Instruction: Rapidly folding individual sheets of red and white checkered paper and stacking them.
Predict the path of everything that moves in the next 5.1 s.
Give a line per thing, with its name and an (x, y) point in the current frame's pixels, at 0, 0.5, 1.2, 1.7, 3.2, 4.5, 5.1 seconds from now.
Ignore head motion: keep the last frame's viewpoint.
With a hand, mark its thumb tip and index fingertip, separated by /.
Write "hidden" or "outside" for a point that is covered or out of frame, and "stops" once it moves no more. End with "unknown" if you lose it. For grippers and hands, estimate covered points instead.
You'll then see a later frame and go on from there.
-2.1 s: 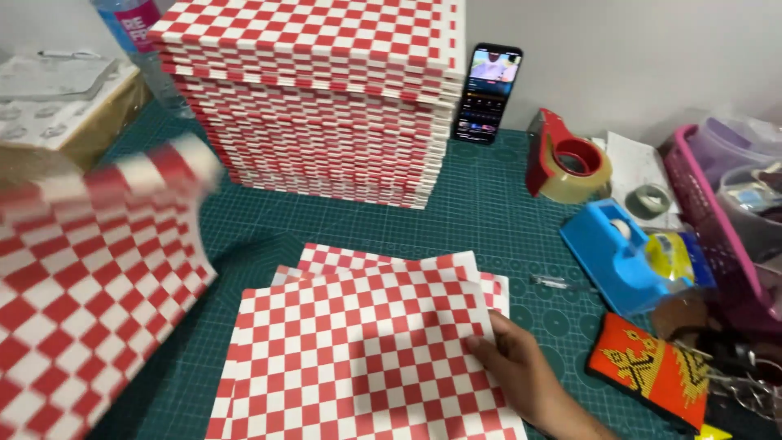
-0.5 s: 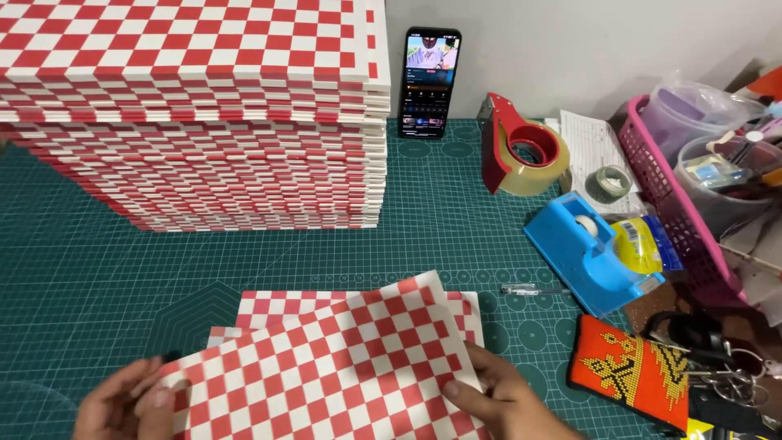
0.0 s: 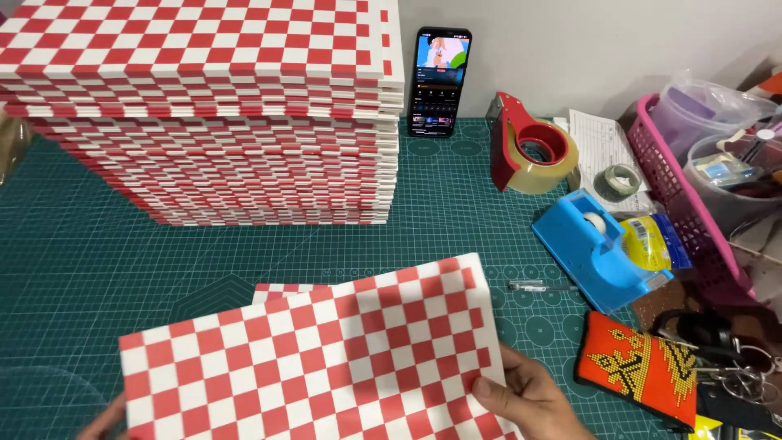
bundle of red and white checkered paper: (318, 367) (323, 370) (339, 382) (334, 384) (392, 369) (302, 284) outside
right hand: (475, 376)/(457, 345) (512, 367)/(504, 329) (496, 389)/(504, 335) (492, 392)/(508, 334) (506, 369)/(530, 316) (552, 327)/(567, 335) outside

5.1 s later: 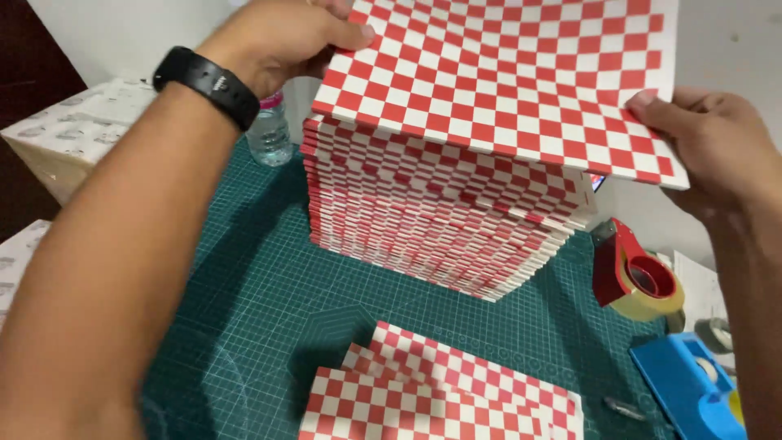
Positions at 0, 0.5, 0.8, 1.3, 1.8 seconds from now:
bundle of red and white checkered paper: (507, 73) (466, 105) (468, 106) (458, 106) (458, 108)
left hand: (373, 30)/(364, 33) (312, 68)/(317, 58) (333, 120)/(325, 103) (331, 118)/(329, 109) (333, 118)/(329, 112)
right hand: (630, 94)/(628, 111) (578, 123)/(574, 137) (576, 120)/(579, 136) (580, 117)/(584, 139) (619, 115)/(635, 102)

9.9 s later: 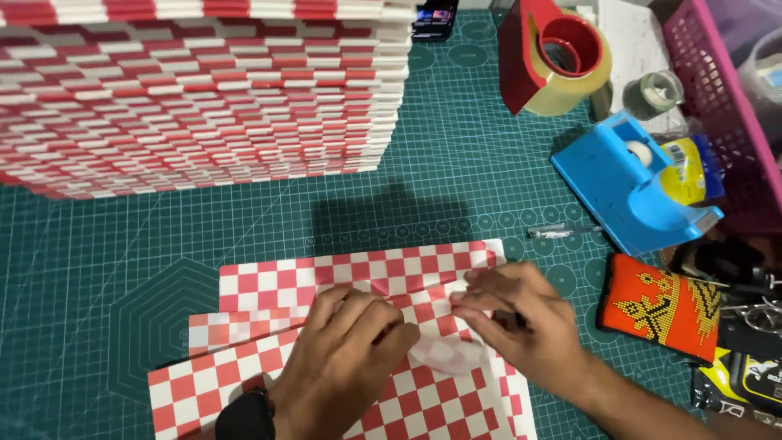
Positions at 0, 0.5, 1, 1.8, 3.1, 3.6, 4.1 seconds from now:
loose red and white checkered sheets: (360, 385) (364, 361) (364, 356) (356, 364) (361, 368) stops
left hand: (393, 323)/(406, 335) (414, 351)/(402, 345) (435, 394)/(402, 331) (385, 318)/(401, 328) (398, 330)/(411, 327) (380, 332)/(413, 324) (390, 333)/(408, 326)
right hand: (459, 319)/(469, 285) (459, 316)/(475, 285) (455, 313)/(476, 268) (470, 307)/(490, 261) (455, 315)/(475, 278) (459, 318)/(472, 296) (467, 316)/(480, 299)

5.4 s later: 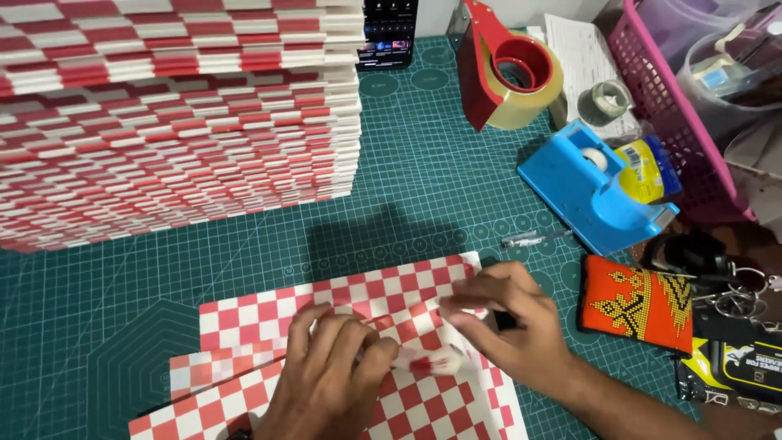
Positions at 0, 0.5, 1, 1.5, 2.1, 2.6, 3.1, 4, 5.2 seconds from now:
loose red and white checkered sheets: (348, 391) (353, 394) (363, 389) (396, 386) (400, 385) (397, 387) (393, 385) (393, 385) (377, 386)
left hand: (376, 341)/(390, 350) (371, 341)/(390, 346) (386, 354)/(392, 348) (391, 341)/(397, 348) (390, 338)/(388, 353) (407, 353)/(399, 354) (392, 349)/(394, 352) (391, 351)/(391, 347) (382, 345)/(391, 348)
right hand: (451, 324)/(461, 295) (441, 328)/(457, 290) (445, 334)/(452, 301) (446, 328)/(455, 310) (453, 321)/(452, 298) (443, 326)/(448, 300) (441, 330)/(447, 308) (444, 337)/(453, 315) (438, 324)/(448, 295)

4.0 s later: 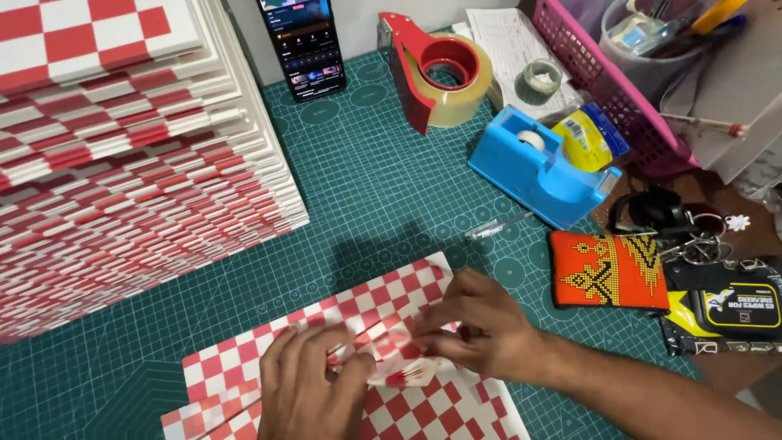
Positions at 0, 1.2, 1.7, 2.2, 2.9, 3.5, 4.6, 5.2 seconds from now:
loose red and white checkered sheets: (373, 401) (359, 405) (358, 404) (358, 407) (353, 409) (340, 410) (342, 403) (368, 361)
left hand: (371, 367)/(368, 364) (359, 364)/(367, 365) (360, 373)/(368, 368) (358, 375)/(368, 365) (352, 365)/(365, 367) (347, 364)/(366, 364) (399, 414)/(366, 364) (357, 331)/(355, 322)
right hand: (415, 344)/(418, 322) (411, 332)/(414, 302) (411, 335)/(414, 308) (416, 336)/(416, 303) (418, 328)/(418, 298) (417, 334)/(422, 294) (420, 343)/(424, 319) (451, 272)/(451, 279)

